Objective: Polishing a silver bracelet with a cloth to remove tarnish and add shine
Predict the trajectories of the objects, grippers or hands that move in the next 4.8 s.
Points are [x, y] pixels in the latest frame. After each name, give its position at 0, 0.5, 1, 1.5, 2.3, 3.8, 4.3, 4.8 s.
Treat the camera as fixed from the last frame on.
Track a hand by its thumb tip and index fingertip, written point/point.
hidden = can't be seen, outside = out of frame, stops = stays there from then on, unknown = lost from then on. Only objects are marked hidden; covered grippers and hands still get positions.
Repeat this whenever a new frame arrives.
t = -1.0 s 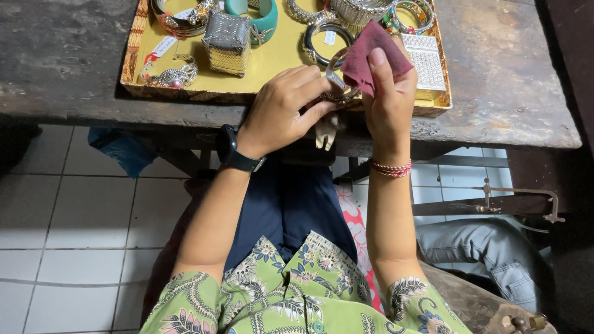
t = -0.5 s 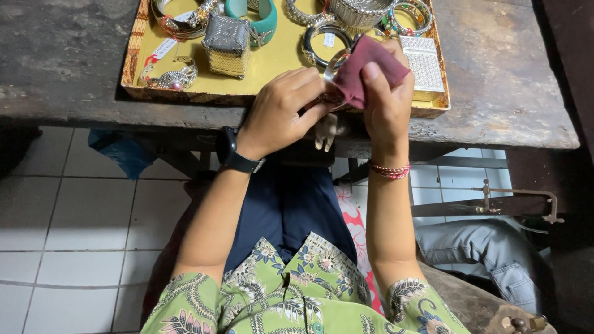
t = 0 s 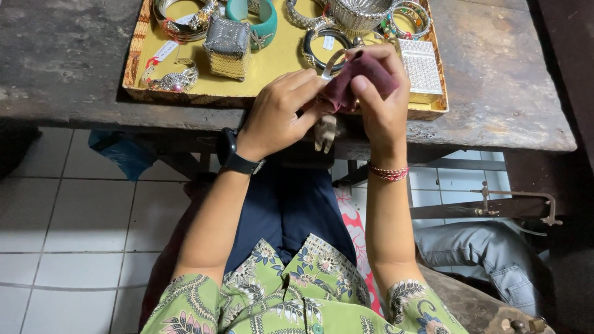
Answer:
ornate silver bracelet: [336, 72] [333, 70] [333, 71] [327, 83] [322, 66] [323, 72] [328, 74] [330, 79]
maroon polishing cloth: [359, 80] [351, 82] [346, 85] [351, 72] [342, 74] [357, 56] [351, 50] [353, 59]
left hand: [324, 100]/[325, 95] [322, 97]/[317, 94] [332, 100]/[324, 95] [333, 99]/[325, 92] [312, 92]/[312, 86] [322, 93]/[322, 80] [327, 95]/[324, 89] [331, 95]/[324, 90]
right hand: [356, 78]/[356, 56] [345, 79]/[349, 49] [345, 83]/[348, 49] [352, 69]/[354, 54] [339, 70]/[347, 46] [356, 51]/[353, 29] [361, 52]/[347, 55] [369, 55]/[356, 59]

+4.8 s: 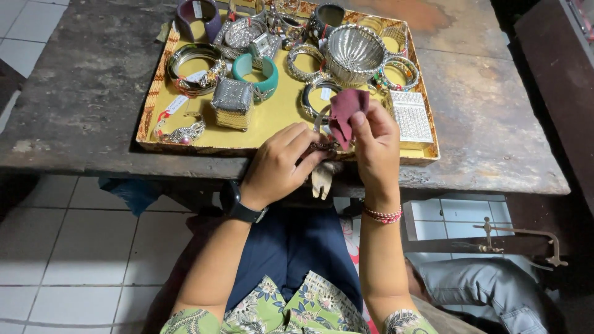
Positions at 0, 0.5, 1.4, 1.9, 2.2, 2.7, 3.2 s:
ornate silver bracelet: [325, 134] [340, 130] [335, 95] [320, 89] [325, 77] [324, 72] [320, 50]
maroon polishing cloth: [347, 114] [366, 99] [350, 65] [350, 77] [354, 78] [354, 68] [347, 84]
left hand: [327, 149]/[320, 143] [335, 145]/[334, 135] [330, 85]/[334, 107] [319, 53]/[323, 88] [320, 55]/[336, 73] [317, 62]/[340, 74] [317, 53]/[337, 46]
right hand: [361, 112]/[349, 113] [367, 97]/[355, 97] [348, 64]/[338, 74] [346, 76]/[341, 86] [350, 79]/[339, 83] [340, 70]/[349, 88] [346, 81]/[338, 73]

